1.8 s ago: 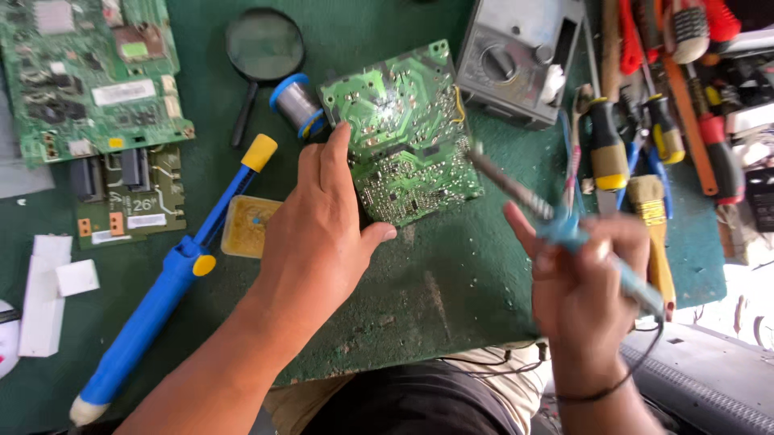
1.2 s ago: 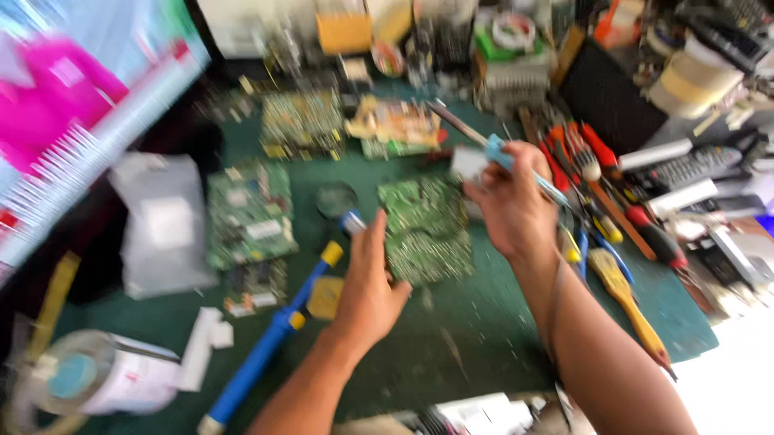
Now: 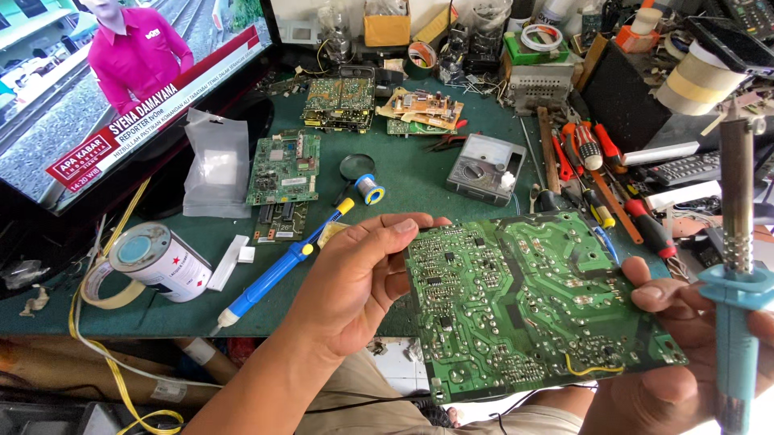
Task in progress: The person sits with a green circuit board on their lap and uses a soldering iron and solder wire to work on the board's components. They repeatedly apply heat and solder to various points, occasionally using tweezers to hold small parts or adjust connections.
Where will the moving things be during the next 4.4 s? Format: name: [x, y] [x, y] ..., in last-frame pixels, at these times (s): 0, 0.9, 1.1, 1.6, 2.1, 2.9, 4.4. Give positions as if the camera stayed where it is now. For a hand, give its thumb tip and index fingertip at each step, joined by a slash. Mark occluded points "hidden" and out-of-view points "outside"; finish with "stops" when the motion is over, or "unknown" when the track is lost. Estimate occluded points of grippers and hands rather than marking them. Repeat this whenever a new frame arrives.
green circuit board with yellow jumper wire: [538, 306] [545, 301] [544, 301] [538, 297] [530, 288] [521, 278] [436, 254]
soldering iron with light blue handle: [738, 280] [736, 264] [724, 253] [700, 241] [666, 223] [689, 250] [505, 192]
left hand: [411, 230]/[431, 226] [414, 227]/[431, 222] [413, 228]/[428, 223] [413, 229]/[427, 224] [411, 231]/[424, 225] [406, 215]/[423, 213] [408, 292]/[396, 256]
right hand: [680, 374]/[753, 316] [689, 366]/[731, 285] [687, 352]/[747, 285] [680, 329]/[726, 268] [656, 300]/[690, 249] [636, 325]/[716, 280] [512, 211]/[513, 203]

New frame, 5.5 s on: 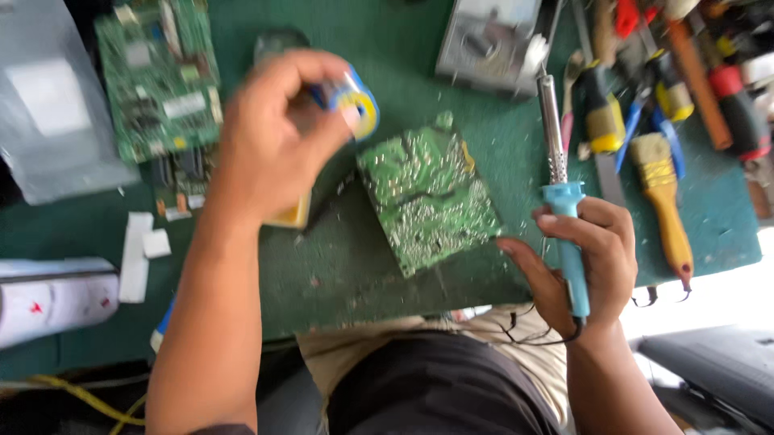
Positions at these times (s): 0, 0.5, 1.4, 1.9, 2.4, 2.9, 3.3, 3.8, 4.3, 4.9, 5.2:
soldering iron with light blue handle: [561, 196] [480, 114] [526, 191] [600, 262] [558, 263] [546, 270] [544, 269] [532, 227] [454, 126] outside [767, 229]
blue and yellow solder wire spool: [346, 103] [404, 197] [371, 173] [400, 189] [400, 194] [405, 206] [409, 209] [318, 142] [292, 113] [328, 140] [379, 198]
left hand: [347, 115]/[345, 77] [407, 179]/[430, 173] [416, 196]/[395, 179] [425, 217]/[408, 189] [416, 222]/[410, 182] [419, 223]/[414, 192] [414, 216]/[420, 195] [355, 166]/[335, 147] [337, 129]/[314, 117] [372, 146]/[356, 141] [415, 210]/[415, 183]
right hand: [501, 245]/[548, 223] [440, 197]/[482, 164] [470, 257]/[516, 215] [610, 304]/[635, 266] [577, 279]/[589, 269] [567, 282]/[572, 275] [566, 283]/[570, 276] [500, 269]/[520, 248] [440, 192]/[452, 151] outside outside

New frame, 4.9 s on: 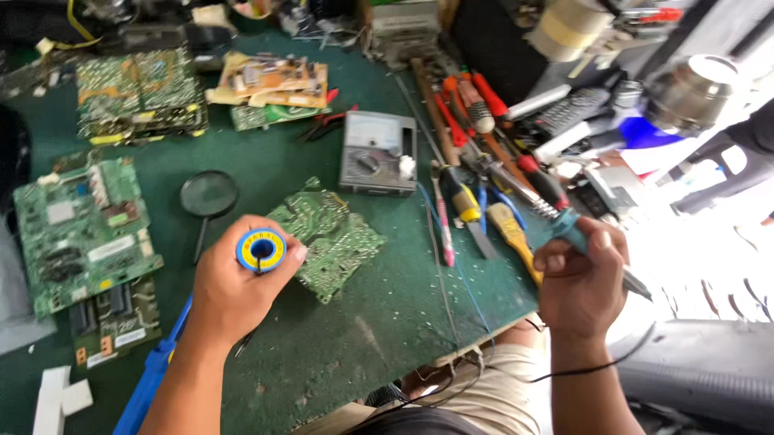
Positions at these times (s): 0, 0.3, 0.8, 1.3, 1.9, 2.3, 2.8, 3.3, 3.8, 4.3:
soldering iron with light blue handle: [566, 226] [568, 250] [554, 307] [574, 349] [577, 400] [583, 384] [442, 265] [437, 260] [442, 265] [438, 273]
blue and yellow solder wire spool: [260, 250] [309, 287] [435, 320] [443, 348] [425, 376] [355, 354] [284, 252] [311, 265] [318, 275] [323, 272]
left hand: [298, 248]/[284, 247] [343, 291]/[338, 269] [424, 308]/[449, 263] [429, 355]/[449, 273] [430, 395]/[431, 317] [378, 364]/[346, 293] [311, 259]/[301, 237] [328, 279]/[315, 241] [314, 276]/[320, 240] [317, 259]/[326, 241]
right hand: [590, 229]/[582, 230] [599, 261]/[592, 251] [584, 310]/[571, 303] [604, 369]/[598, 357] [598, 434]/[604, 407] [602, 417]/[609, 390] [453, 271]/[460, 264] [451, 263]/[457, 260] [457, 263]/[465, 257] [451, 271]/[457, 266]

